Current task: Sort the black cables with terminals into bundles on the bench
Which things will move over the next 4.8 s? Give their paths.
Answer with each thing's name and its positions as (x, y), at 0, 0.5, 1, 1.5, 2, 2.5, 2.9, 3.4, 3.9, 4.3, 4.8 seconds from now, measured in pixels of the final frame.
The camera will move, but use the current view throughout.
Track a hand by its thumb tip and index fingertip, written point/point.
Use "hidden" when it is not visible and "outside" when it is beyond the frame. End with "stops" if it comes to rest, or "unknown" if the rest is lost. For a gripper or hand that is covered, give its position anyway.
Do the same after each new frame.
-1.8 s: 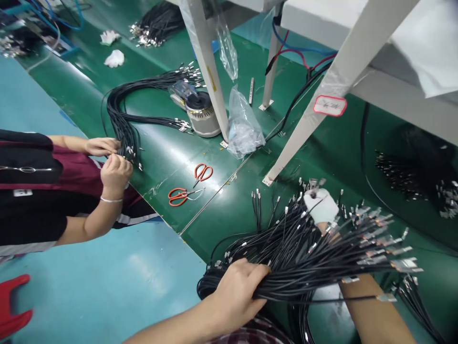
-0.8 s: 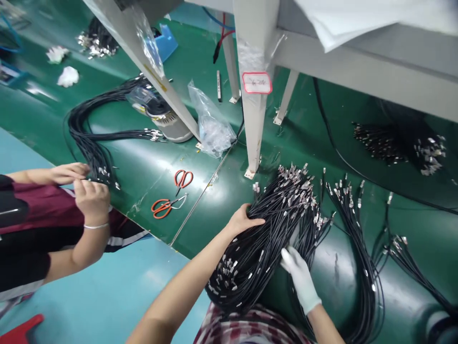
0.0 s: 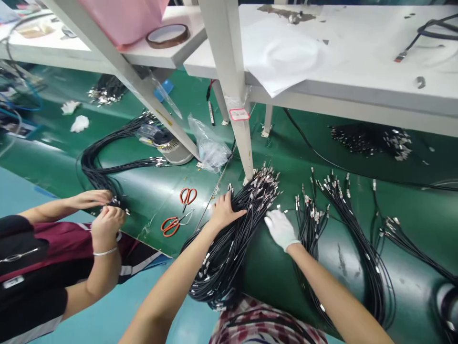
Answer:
thick bundle of black cables: (233, 234) (223, 238) (230, 239) stops
loose bundle of black cables: (365, 263) (365, 263) (364, 314) (368, 328) (356, 323) outside outside outside outside outside outside
left hand: (245, 212)/(231, 193) (261, 213)/(267, 200) (331, 343)/(341, 309) (321, 327)/(325, 318) (334, 337)/(331, 314) outside outside/(382, 343) outside outside/(381, 342) outside outside
right hand: (268, 218)/(266, 218) (266, 182)/(266, 176) (375, 269)/(388, 264) (370, 265)/(367, 248) (364, 298)/(364, 298) outside/(383, 338) outside/(380, 334) outside/(377, 327) outside/(386, 339) outside/(387, 333) outside

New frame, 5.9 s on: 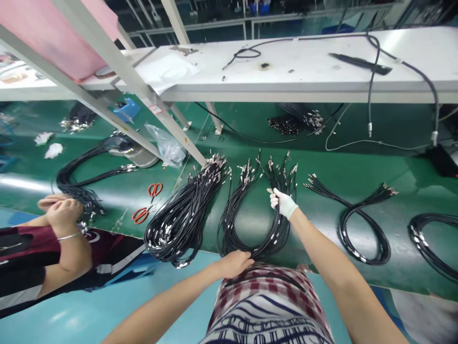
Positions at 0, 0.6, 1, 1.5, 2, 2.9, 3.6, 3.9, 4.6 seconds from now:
loose bundle of black cables: (265, 244) (271, 248) (275, 250) (280, 250) (280, 254) (286, 261) (288, 265) (293, 260) (286, 262)
left hand: (255, 262)/(250, 269) (257, 269)/(256, 266) (271, 214)/(269, 208) (274, 205)/(273, 184) (285, 211)/(292, 216) (284, 155)/(292, 162) (278, 172)/(274, 199) (281, 189)/(269, 205) (305, 211)/(301, 219)
right hand: (273, 188)/(268, 191) (284, 198)/(279, 196) (284, 207)/(278, 202) (290, 220)/(283, 215) (289, 226)/(283, 228) (294, 242)/(284, 244) (296, 232)/(294, 222) (304, 224)/(298, 220) (291, 231)/(289, 223)

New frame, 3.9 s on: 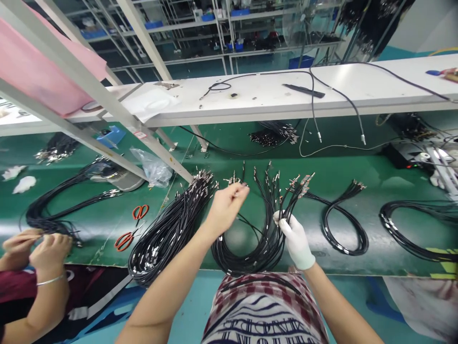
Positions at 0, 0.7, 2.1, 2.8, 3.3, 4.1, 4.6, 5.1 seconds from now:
loose bundle of black cables: (268, 250) (263, 253) (261, 252) (262, 255) (264, 256) (249, 274) (243, 294) (251, 260)
left hand: (250, 188)/(243, 205) (272, 205)/(272, 214) (270, 194)/(275, 190) (281, 210)/(282, 210) (280, 204)/(275, 220) (207, 104)/(210, 152) (211, 112)/(214, 157) (274, 161)/(265, 179)
right hand: (279, 219)/(275, 218) (267, 226)/(266, 220) (270, 226)/(261, 225) (269, 228)/(263, 239) (271, 224)/(271, 235) (275, 201)/(264, 193) (261, 217)/(256, 209) (268, 207)/(266, 200)

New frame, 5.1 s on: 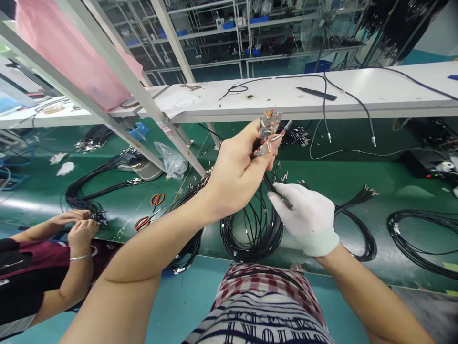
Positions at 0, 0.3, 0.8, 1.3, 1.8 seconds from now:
left hand: (284, 142)/(276, 158) (280, 146)/(282, 153) (265, 128)/(260, 154) (260, 136)/(257, 159) (270, 145)/(263, 166)
right hand: (276, 193)/(275, 188) (272, 202)/(274, 200) (269, 211)/(266, 213) (269, 217)/(268, 216) (272, 224)/(271, 223)

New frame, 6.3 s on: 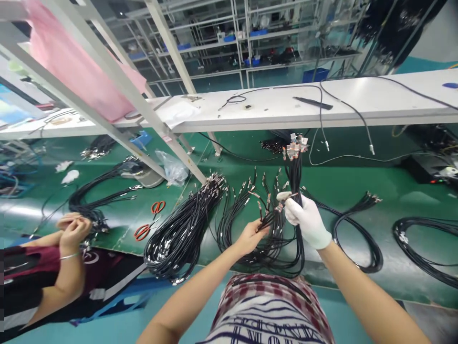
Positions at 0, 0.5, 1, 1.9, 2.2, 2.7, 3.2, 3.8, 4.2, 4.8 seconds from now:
loose bundle of black cables: (276, 248) (265, 246) (266, 242) (265, 240) (262, 237) (260, 238) (259, 237) (250, 235) (254, 237) (246, 233)
left hand: (270, 227)/(265, 234) (261, 233)/(254, 243) (263, 242)/(253, 253) (260, 228)/(256, 239) (256, 230)/(251, 207) (256, 216)/(253, 229) (258, 218)/(256, 226) (204, 184)/(209, 189) (226, 193)/(229, 195) (239, 201)/(241, 201)
right hand: (285, 199)/(277, 197) (278, 188)/(269, 186) (260, 202)/(257, 201) (256, 203)/(255, 200) (252, 206)/(255, 209) (251, 201)/(252, 202) (245, 202)/(249, 202) (275, 190)/(273, 197) (245, 203)/(245, 199) (236, 211)/(237, 205)

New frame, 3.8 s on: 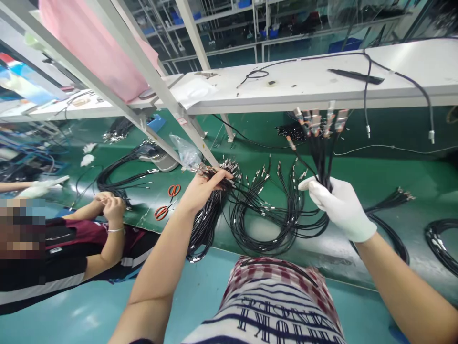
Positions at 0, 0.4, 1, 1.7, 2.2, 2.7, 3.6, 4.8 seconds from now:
loose bundle of black cables: (276, 229) (280, 232) (272, 227) (272, 223) (264, 217) (272, 235) (261, 233) hidden
left hand: (226, 171)/(229, 177) (251, 182)/(252, 185) (266, 192)/(267, 192) (265, 195)/(265, 194) (219, 160)/(219, 166) (239, 174)/(231, 181) (256, 164)/(255, 175) unknown
right hand: (309, 182)/(302, 190) (270, 194)/(270, 189) (260, 201)/(260, 195) (265, 206)/(273, 209) (264, 207)/(270, 210) (294, 199)/(298, 213) (294, 203)/(293, 209) unknown

